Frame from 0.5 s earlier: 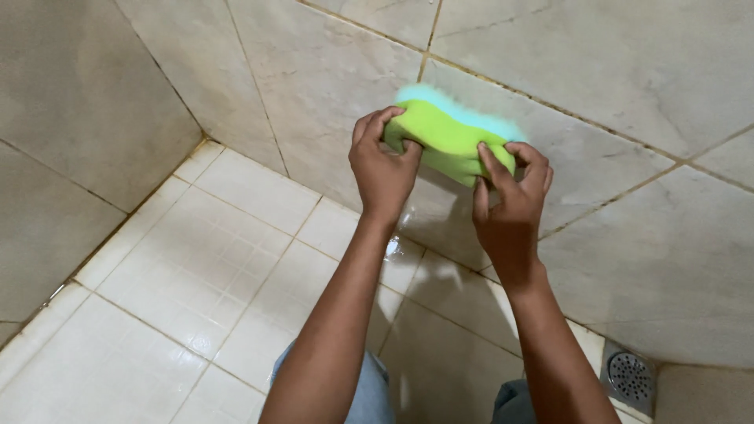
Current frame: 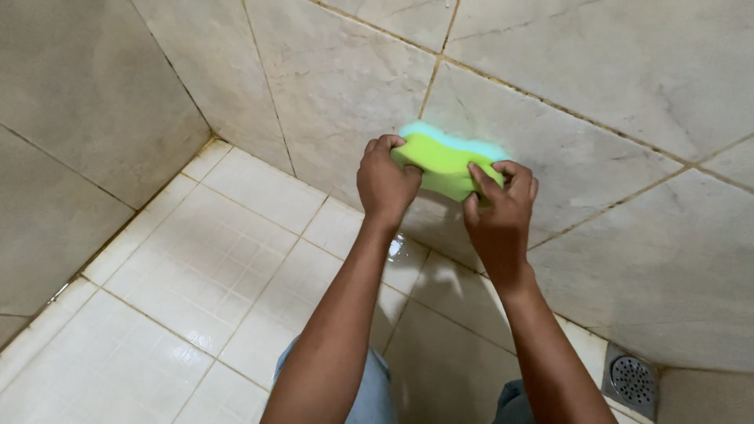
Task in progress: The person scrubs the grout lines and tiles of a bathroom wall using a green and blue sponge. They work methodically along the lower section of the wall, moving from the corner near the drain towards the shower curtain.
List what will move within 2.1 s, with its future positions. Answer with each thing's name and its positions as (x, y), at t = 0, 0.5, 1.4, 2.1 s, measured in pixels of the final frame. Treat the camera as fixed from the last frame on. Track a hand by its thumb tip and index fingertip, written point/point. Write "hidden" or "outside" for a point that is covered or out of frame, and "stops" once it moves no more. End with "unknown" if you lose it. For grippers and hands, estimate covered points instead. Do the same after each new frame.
green and blue sponge: (450, 160) (428, 187) (412, 215) (413, 228)
left hand: (409, 166)/(401, 142) (392, 191)/(391, 171) (381, 209)/(380, 196) (383, 218)/(384, 210)
right hand: (475, 196)/(473, 166) (453, 212)/(447, 187) (432, 236)/(429, 208) (438, 245)/(433, 224)

